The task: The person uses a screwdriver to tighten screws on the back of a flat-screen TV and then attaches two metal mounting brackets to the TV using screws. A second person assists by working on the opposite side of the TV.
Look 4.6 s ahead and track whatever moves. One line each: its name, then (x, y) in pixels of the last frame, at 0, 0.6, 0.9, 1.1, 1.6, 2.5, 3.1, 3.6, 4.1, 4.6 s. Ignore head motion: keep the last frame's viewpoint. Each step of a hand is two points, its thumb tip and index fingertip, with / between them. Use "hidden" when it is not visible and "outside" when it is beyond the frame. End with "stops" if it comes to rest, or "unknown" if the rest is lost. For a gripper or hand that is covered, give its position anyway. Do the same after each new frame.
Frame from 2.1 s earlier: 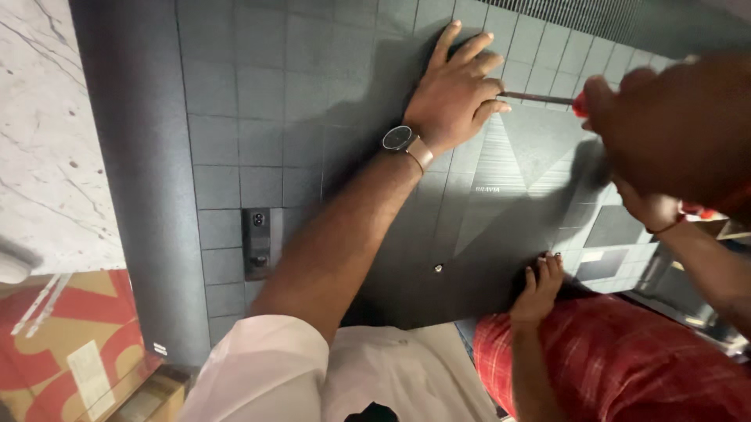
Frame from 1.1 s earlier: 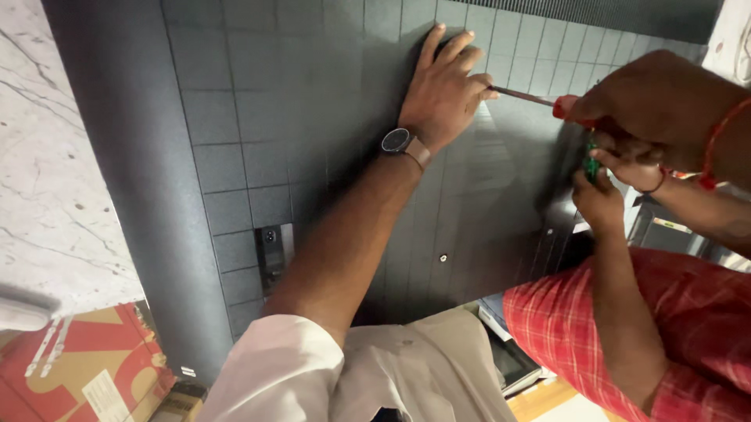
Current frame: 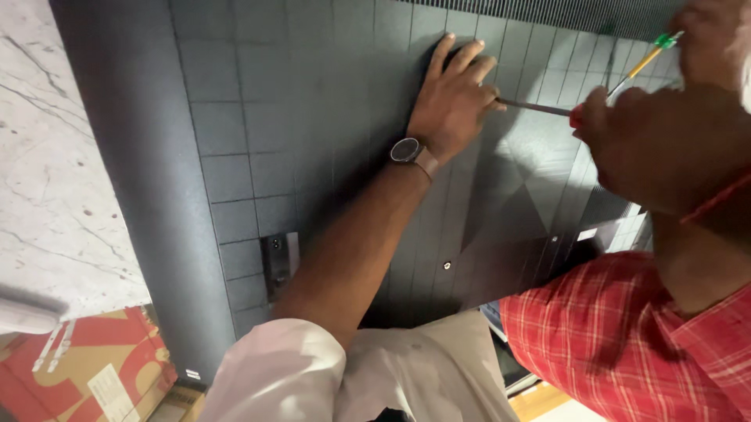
red-handled screwdriver: (566, 114) (571, 102) (601, 89) (592, 79) (577, 40) (587, 70) (572, 49) (548, 81) (590, 74) (576, 41)
left hand: (502, 105)/(493, 99) (501, 94)/(497, 91) (492, 90)/(495, 89) (483, 85)/(490, 87) (480, 84)/(477, 86) (477, 97)/(471, 81) (475, 89)/(471, 77) (472, 88)/(467, 77) (479, 87)/(476, 85) (475, 84)/(472, 81)
right hand: (579, 121)/(602, 99) (598, 78)/(602, 84) (672, 52)/(636, 85) (678, 114)/(653, 129) (692, 99)/(659, 115) (692, 94)/(622, 105) (682, 88)/(657, 114) (681, 84)/(629, 111) (675, 92)/(630, 99) (687, 75)/(661, 102)

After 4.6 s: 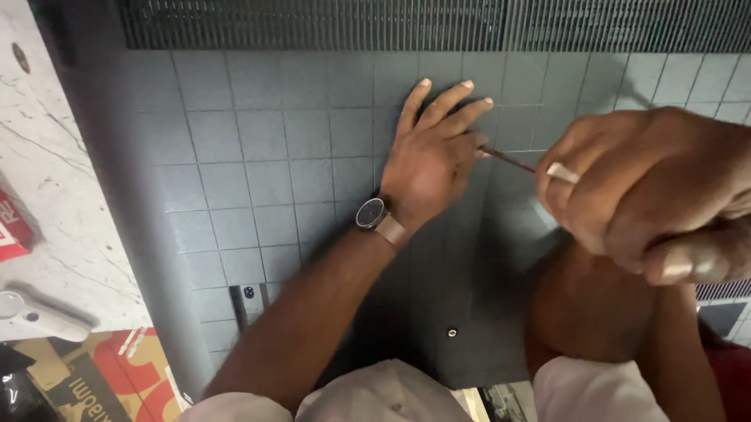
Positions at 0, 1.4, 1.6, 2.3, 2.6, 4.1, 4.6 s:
red-handled screwdriver: (530, 170) (522, 211) (530, 198) (547, 193) (552, 192) (547, 191) (520, 176)
left hand: (481, 152)/(480, 146) (486, 164)/(482, 141) (487, 165)/(484, 131) (485, 164)/(478, 125) (485, 164)/(477, 124) (489, 160)/(484, 123) (493, 163)/(484, 122)
right hand: (658, 264)/(651, 267) (641, 325)/(626, 316) (655, 307)/(659, 300) (648, 281)/(647, 283) (650, 283)/(658, 277) (643, 316)/(670, 290) (617, 337)/(628, 290)

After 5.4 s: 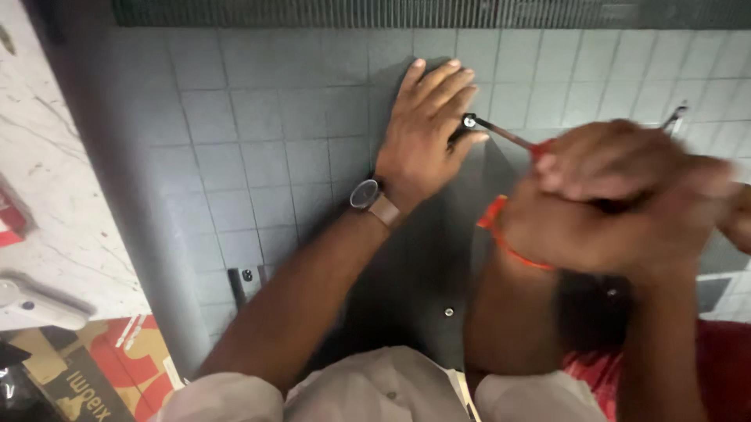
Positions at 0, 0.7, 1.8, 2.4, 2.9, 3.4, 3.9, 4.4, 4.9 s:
red-handled screwdriver: (533, 149) (539, 136) hidden (373, 207) (400, 188) (391, 178) (387, 177) (414, 189) (414, 189)
round silver mounting screw: (469, 121) (481, 116) (456, 74) stops
left hand: (484, 138)/(472, 90) (289, 344)/(271, 304) (292, 340)/(267, 307) (190, 398)/(156, 399) outside outside outside outside outside
right hand: (676, 195)/(593, 195) (686, 167)/(627, 195) (339, 242)/(369, 244) (308, 267)/(306, 248) (323, 258)/(331, 224) (309, 250)/(320, 215) (308, 251)/(318, 217) (112, 302)/(106, 276) outside

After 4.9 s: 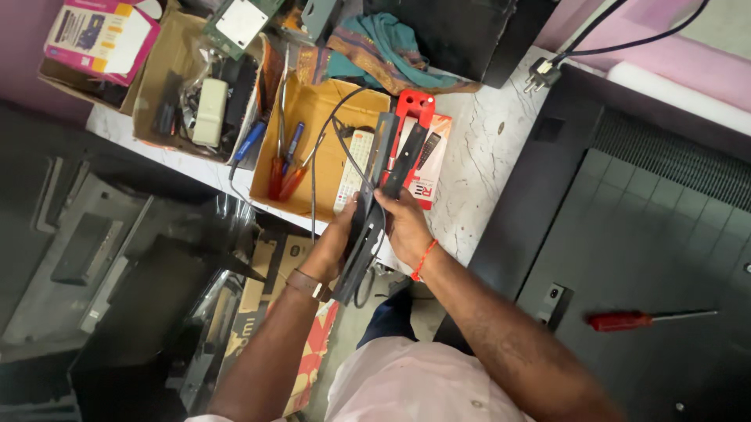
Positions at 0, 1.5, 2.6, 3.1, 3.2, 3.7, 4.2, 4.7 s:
black metal mounting bracket: (365, 202) (731, 376) (720, 378) stops
black metal mounting bracket: (385, 205) outside outside stops
white remote control: (353, 170) (353, 170) (353, 170) (353, 170) (353, 170) (392, 190) (352, 173) (362, 171)
thin black power cable: (346, 147) (426, 240) (486, 207) stops
small silver bracket screws: hidden hidden hidden hidden hidden (378, 169) (378, 169) (385, 147)
left hand: (353, 200)/(374, 203) (480, 228)/(478, 209) (396, 353)/(382, 347) (326, 270)/(349, 263) (327, 262)/(348, 253) (324, 252)/(340, 245) (311, 248)/(337, 244) (314, 246)/(338, 243)
right hand: (380, 192)/(378, 185) (747, 381)/outside outside (598, 292)/(604, 277) (546, 283)/(547, 266) (371, 213)/(368, 216) (365, 159)/(359, 148) (393, 173)/(391, 172)

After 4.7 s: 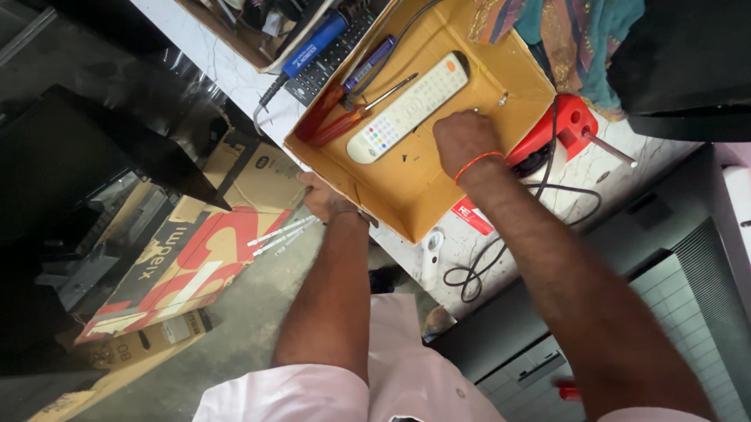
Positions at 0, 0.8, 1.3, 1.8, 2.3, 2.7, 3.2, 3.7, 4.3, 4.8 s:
red-handled screwdriver: (575, 392) (575, 392) (575, 392) (575, 392) (575, 392) (575, 392) (554, 420) (537, 377) outside outside
small silver bracket screws: (474, 113) (484, 128) (510, 276) (532, 402) outside outside hidden hidden hidden hidden
left hand: (301, 169)/(332, 178) (306, 169)/(336, 174) (314, 165)/(347, 167) (421, 168)/(441, 178) (409, 232)/(406, 237) (369, 339)/(362, 326) outside (526, 420)/(522, 408) outside outside
right hand: (452, 144)/(450, 141) (472, 132)/(468, 127) (498, 107)/(498, 108) (505, 262)/(501, 253) outside outside outside outside outside outside

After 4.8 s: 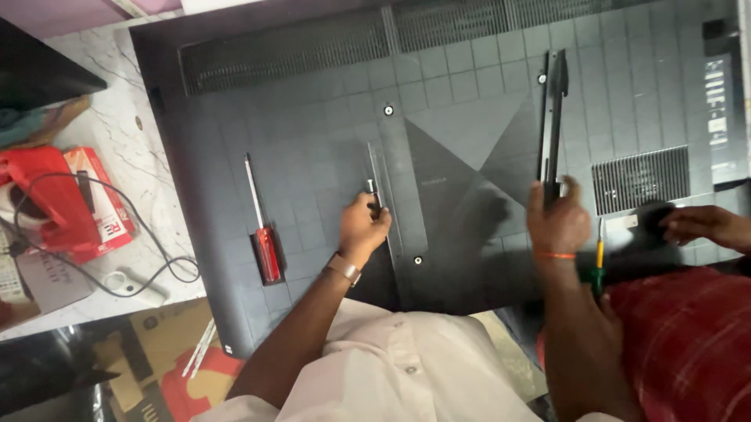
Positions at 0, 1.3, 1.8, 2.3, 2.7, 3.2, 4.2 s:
black metal mounting bracket: (385, 220) (381, 226) (402, 195) (401, 195) (404, 195) (403, 194) (406, 190)
small silver bracket screws: hidden hidden hidden (435, 151) (418, 125) (411, 127) (396, 118)
left hand: (388, 208)/(376, 201) (380, 285)/(387, 265) (382, 298)/(366, 266) (412, 291)/(409, 240) (415, 288)/(408, 244) (418, 293)/(418, 252) (418, 291)/(421, 252)
right hand: (527, 187)/(553, 184) (419, 191)/(416, 206) (397, 156)/(413, 158) (429, 139)/(422, 137) (410, 105)/(412, 112) (406, 113)/(403, 115) (399, 116)/(399, 114)

